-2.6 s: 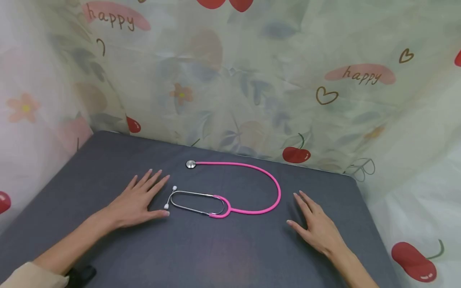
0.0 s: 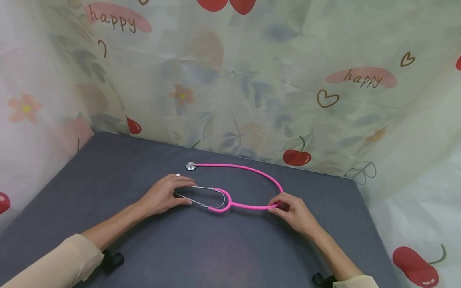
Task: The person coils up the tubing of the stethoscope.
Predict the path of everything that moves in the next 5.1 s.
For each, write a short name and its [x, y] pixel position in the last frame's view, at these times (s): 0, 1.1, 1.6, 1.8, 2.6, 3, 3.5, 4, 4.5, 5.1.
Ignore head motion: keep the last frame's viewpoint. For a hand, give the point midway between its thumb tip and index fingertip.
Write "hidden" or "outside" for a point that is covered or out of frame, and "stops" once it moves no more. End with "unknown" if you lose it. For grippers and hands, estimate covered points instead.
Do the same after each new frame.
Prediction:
pink stethoscope: [228, 194] [230, 192] [233, 197] [236, 197] [235, 191] [229, 195] [225, 197] [223, 199] [222, 197] [218, 179]
left hand: [196, 192] [199, 190] [204, 192] [207, 193] [218, 192] [220, 192] [220, 194] [220, 197] [217, 199] [209, 179]
right hand: [268, 206] [268, 188] [260, 178] [256, 175] [238, 177] [233, 182] [227, 184] [224, 187] [235, 179] [243, 175]

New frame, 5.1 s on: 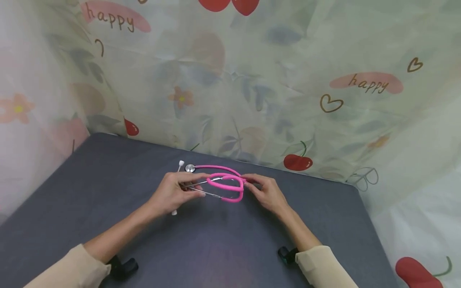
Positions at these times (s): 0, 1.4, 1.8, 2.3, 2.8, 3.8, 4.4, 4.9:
pink stethoscope: [218, 184] [217, 177] [217, 180] [217, 185] [216, 188] [215, 185] [214, 191] [217, 198]
left hand: [208, 184] [205, 176] [207, 180] [211, 187] [208, 186] [199, 186] [207, 197] [210, 199]
right hand: [243, 180] [229, 194] [228, 191] [223, 193] [226, 188] [240, 173] [230, 165] [229, 157]

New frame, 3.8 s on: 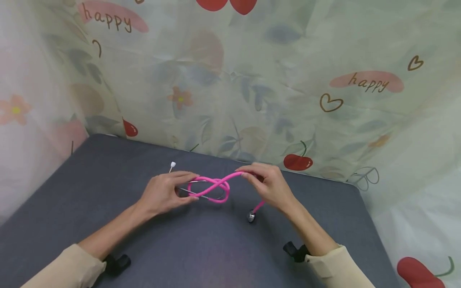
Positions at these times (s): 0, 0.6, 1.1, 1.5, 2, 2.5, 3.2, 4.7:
pink stethoscope: [215, 186] [214, 192] [216, 199] [216, 198] [213, 197] [214, 189] [206, 168] [210, 185]
left hand: [198, 187] [207, 198] [209, 200] [211, 202] [206, 199] [209, 192] [192, 174] [207, 184]
right hand: [239, 174] [229, 166] [228, 158] [227, 155] [233, 165] [231, 174] [240, 181] [225, 201]

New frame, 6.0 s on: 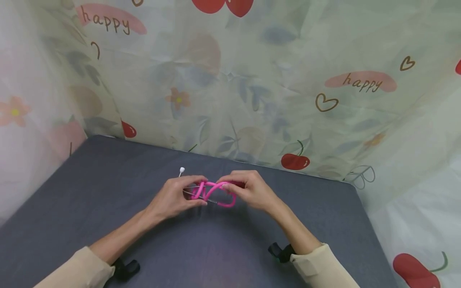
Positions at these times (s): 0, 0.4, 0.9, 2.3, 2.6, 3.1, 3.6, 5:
pink stethoscope: [210, 192] [212, 192] [214, 196] [209, 183] [207, 180] [207, 173] [204, 164] [206, 171]
left hand: [207, 192] [208, 195] [208, 197] [202, 185] [201, 181] [200, 174] [196, 166] [202, 172]
right hand: [222, 185] [224, 175] [228, 174] [232, 180] [229, 191] [223, 196] [225, 184] [214, 197]

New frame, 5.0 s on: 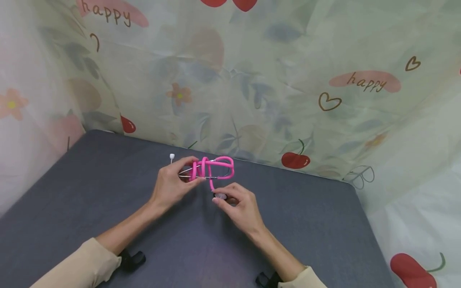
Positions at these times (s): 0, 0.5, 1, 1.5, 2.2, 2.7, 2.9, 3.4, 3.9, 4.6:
pink stethoscope: [207, 169] [208, 170] [209, 171] [210, 171] [212, 176] [212, 177] [214, 180] [217, 182] [219, 184] [219, 187]
left hand: [202, 169] [205, 171] [206, 173] [206, 174] [209, 177] [209, 179] [210, 181] [213, 183] stops
right hand: [215, 195] [220, 192] [227, 186] [232, 185] [236, 183] [237, 178] [235, 179] [235, 180] [238, 180] [241, 179]

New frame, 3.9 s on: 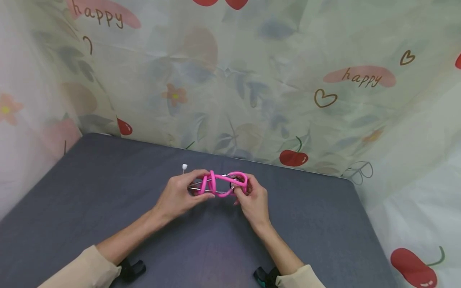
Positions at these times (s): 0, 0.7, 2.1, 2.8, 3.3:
pink stethoscope: [216, 184] [216, 187] [219, 195] stops
left hand: [212, 184] [210, 185] [207, 191] stops
right hand: [235, 180] [238, 178] [243, 194] [243, 197] [243, 198]

